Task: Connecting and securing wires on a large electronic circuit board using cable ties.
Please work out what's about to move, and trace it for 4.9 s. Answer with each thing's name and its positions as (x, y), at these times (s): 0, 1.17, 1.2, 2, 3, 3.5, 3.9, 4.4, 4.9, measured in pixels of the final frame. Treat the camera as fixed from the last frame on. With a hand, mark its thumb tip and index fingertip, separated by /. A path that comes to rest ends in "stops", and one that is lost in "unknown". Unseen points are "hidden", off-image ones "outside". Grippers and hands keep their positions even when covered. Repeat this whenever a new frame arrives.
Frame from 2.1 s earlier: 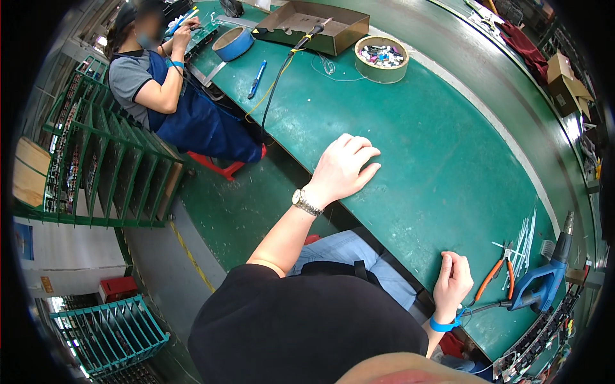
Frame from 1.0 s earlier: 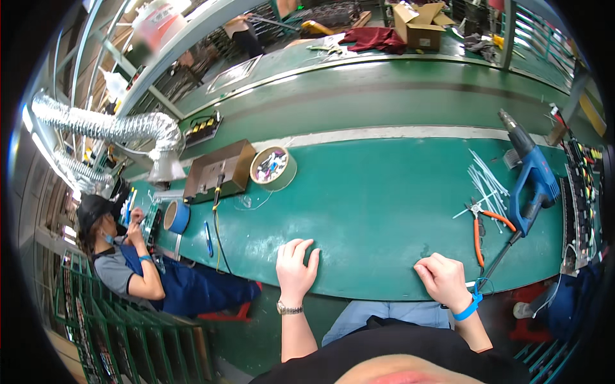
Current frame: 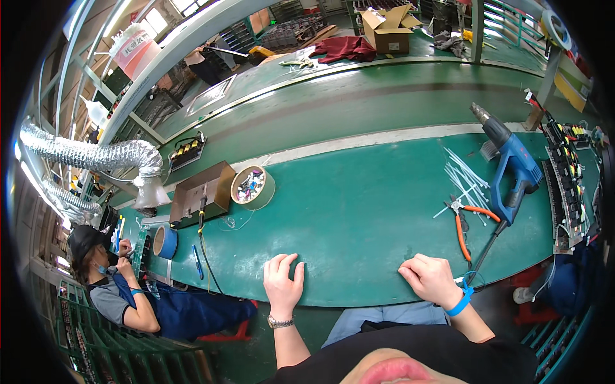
left hand: (300, 264)/(294, 256) (287, 279)/(280, 265) (286, 280)/(280, 265) (291, 274)/(280, 257) (294, 267)/(258, 244) unknown

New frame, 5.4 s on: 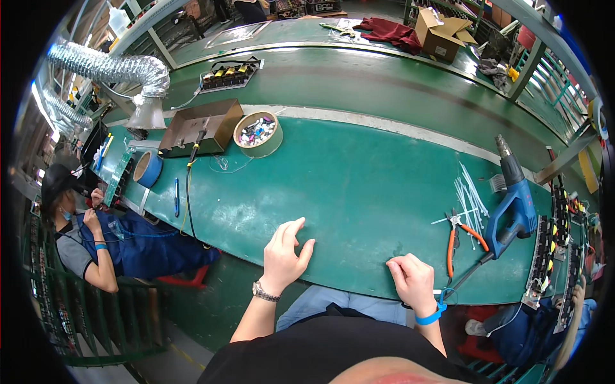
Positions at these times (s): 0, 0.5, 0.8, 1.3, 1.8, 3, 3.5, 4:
left hand: (310, 242)/(302, 218) (298, 253)/(301, 224) (293, 259)/(300, 229) (290, 258)/(298, 228) (289, 257)/(296, 226) stops

